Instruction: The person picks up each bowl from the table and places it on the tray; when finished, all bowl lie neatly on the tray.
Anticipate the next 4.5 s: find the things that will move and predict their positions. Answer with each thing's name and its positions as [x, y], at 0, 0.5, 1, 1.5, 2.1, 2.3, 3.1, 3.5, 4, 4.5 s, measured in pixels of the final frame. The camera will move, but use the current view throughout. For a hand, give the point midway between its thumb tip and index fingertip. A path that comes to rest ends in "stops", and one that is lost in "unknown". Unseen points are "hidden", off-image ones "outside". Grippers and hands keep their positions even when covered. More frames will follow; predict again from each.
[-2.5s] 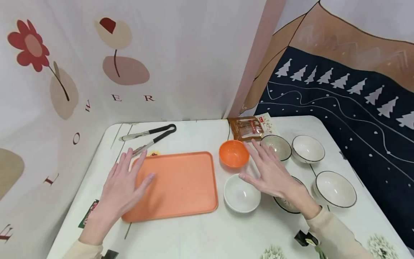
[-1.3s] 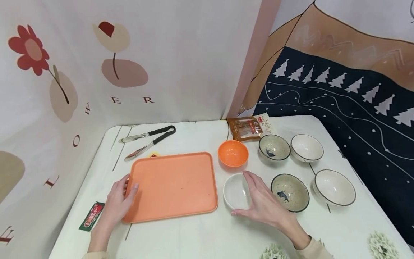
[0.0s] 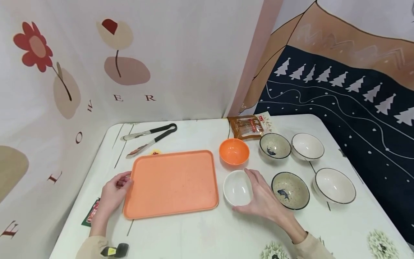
plain white bowl: [239, 189] [221, 184] [190, 190] [162, 195] [139, 197] [136, 198] [128, 202] [130, 202] stops
right hand: [233, 188] [215, 183] [185, 190] [156, 195] [133, 197] [129, 199] [120, 205] [123, 202] [151, 181] [192, 156]

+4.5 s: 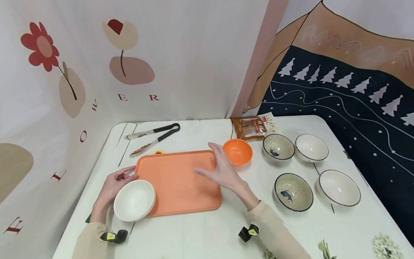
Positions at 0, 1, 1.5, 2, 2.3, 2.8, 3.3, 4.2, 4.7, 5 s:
small orange bowl: [237, 153] [236, 151] [236, 150] [226, 145] [207, 149] [180, 157] [160, 161] [145, 162] stops
right hand: [196, 156] [231, 152] [233, 151] [222, 146] [204, 149] [176, 157] [156, 160] [141, 162] [142, 159] [152, 156]

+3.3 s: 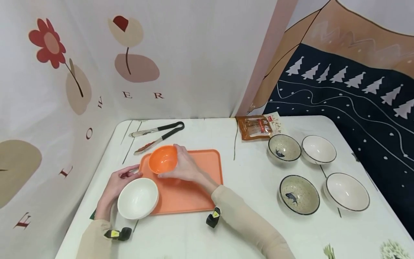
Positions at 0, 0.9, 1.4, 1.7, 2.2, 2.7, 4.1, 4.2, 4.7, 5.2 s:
small orange bowl: [164, 160] [148, 160] stops
right hand: [160, 159] [145, 160] [146, 157] [156, 154] [184, 153] [223, 151] [299, 186] [298, 190] [297, 197] [293, 192]

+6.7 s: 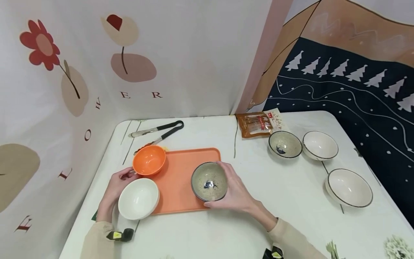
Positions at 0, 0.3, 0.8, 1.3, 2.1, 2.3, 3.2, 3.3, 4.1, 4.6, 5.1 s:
speckled gray-green fish bowl: [210, 182] [193, 188] [178, 193] stops
right hand: [205, 182] [188, 187] [174, 193] [172, 192] [197, 173] [213, 162] [276, 138] [280, 140] [280, 143] [279, 142] [276, 142]

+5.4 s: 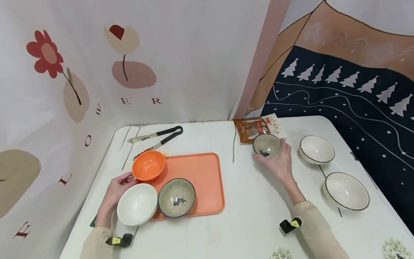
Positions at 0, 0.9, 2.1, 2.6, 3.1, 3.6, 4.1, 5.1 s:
speckled gray-green fish bowl: [267, 146] [228, 148] [183, 160] stops
right hand: [264, 146] [224, 148] [178, 159] [174, 159] [187, 152] [225, 146] [272, 147] [340, 178]

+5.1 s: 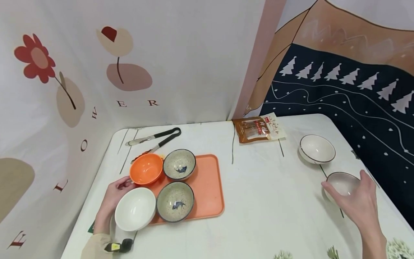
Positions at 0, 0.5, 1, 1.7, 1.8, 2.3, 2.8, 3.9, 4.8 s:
white bowl with dark rim: [347, 190] [347, 190] [347, 189] [322, 183] [317, 182] [286, 180] [251, 186] [212, 198] [212, 194]
right hand: [341, 178] [345, 191] [345, 191] [320, 184] [315, 183] [282, 179] [247, 186] [207, 199] [206, 194]

